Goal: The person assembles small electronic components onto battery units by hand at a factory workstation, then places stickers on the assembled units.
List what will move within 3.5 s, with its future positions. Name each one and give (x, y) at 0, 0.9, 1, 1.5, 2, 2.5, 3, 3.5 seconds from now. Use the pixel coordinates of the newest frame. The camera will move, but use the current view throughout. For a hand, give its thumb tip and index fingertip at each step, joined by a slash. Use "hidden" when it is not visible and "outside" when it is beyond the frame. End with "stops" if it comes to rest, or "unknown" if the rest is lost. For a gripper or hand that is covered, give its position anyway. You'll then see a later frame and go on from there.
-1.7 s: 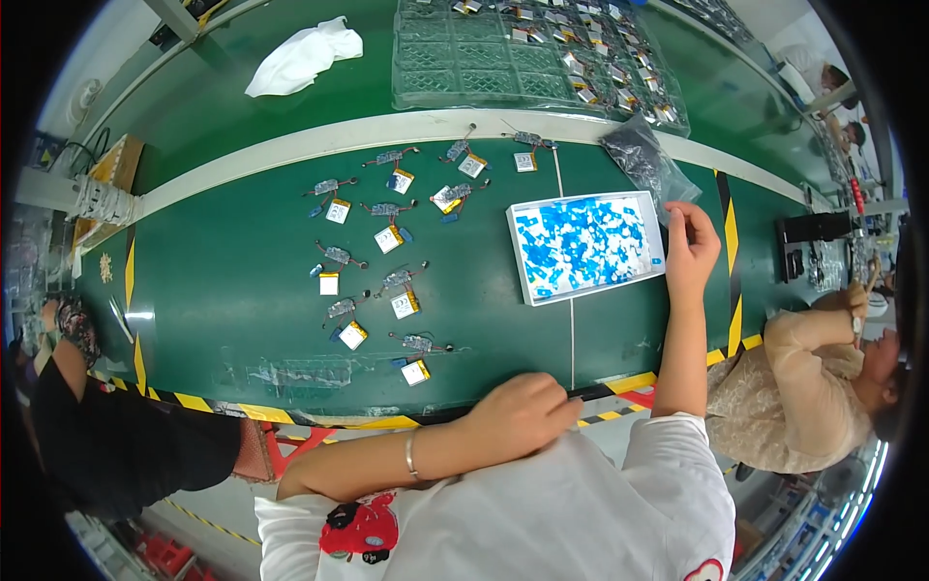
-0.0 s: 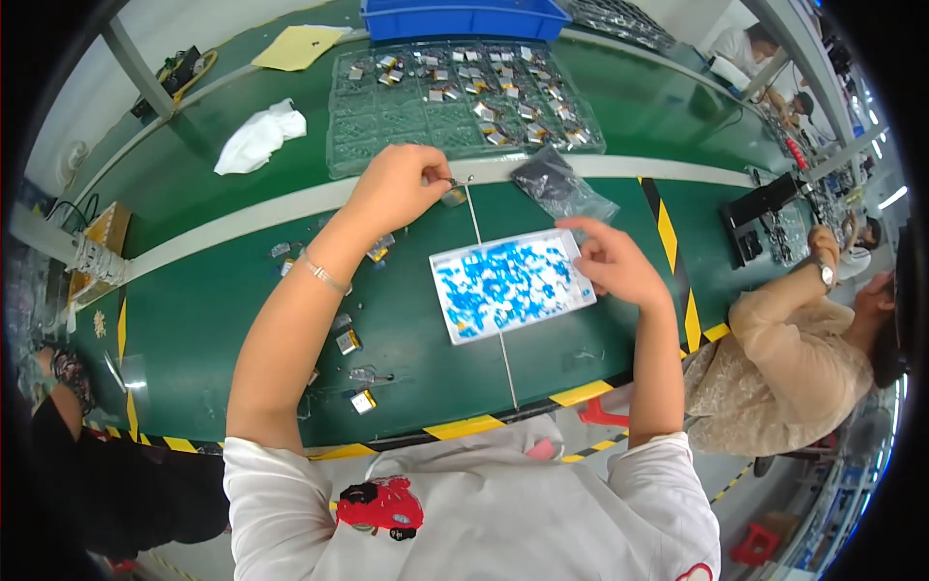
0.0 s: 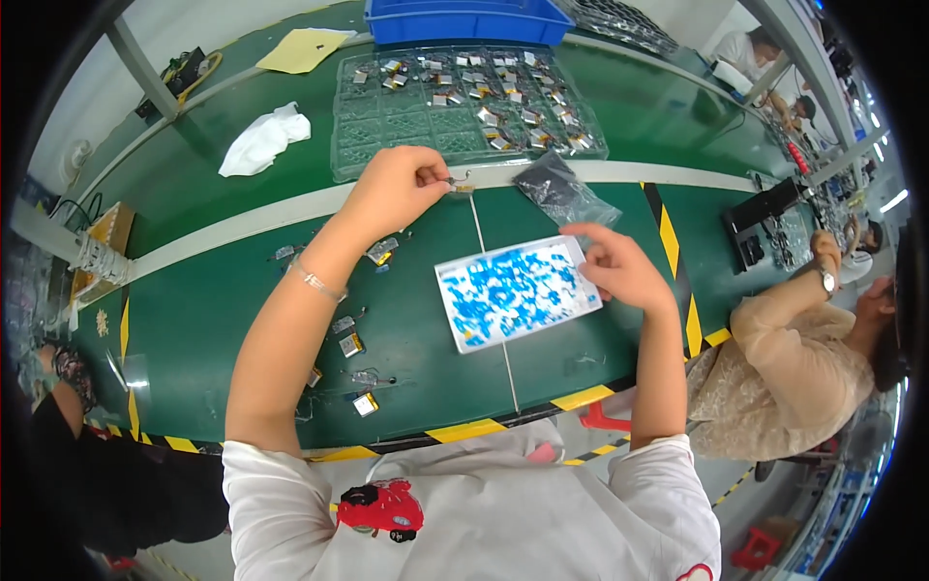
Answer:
white box of blue stickers: (518, 292) (480, 193) (480, 194) (472, 187) stops
small battery with wired circuit board: (460, 186) (352, 286) (353, 285) (349, 290) (415, 343) (443, 348) (435, 316) (435, 316)
left hand: (437, 187)/(441, 178) (338, 282)/(339, 267) (338, 286)/(339, 270) (335, 282)/(335, 267) (400, 342)/(407, 331) (427, 338)/(429, 332) (395, 314)/(407, 294) (292, 456)/(286, 445)
right hand: (588, 270)/(566, 231) (548, 175)/(545, 167) (556, 173)/(553, 169) (521, 220)/(521, 200) (520, 216)/(521, 207) (504, 236)/(518, 235) (528, 206)/(540, 220) (531, 190)/(543, 207)

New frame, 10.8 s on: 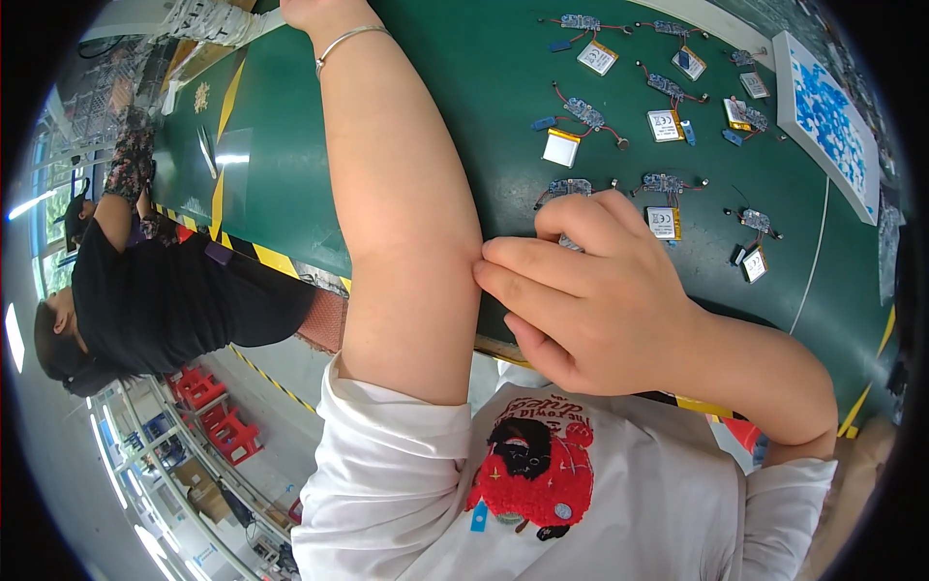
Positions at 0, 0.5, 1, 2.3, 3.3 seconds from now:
right hand: (530, 313)/(492, 276) (532, 330)/(503, 298) (540, 383)/(502, 351) (626, 420)/(602, 407) (485, 430)/(484, 360)

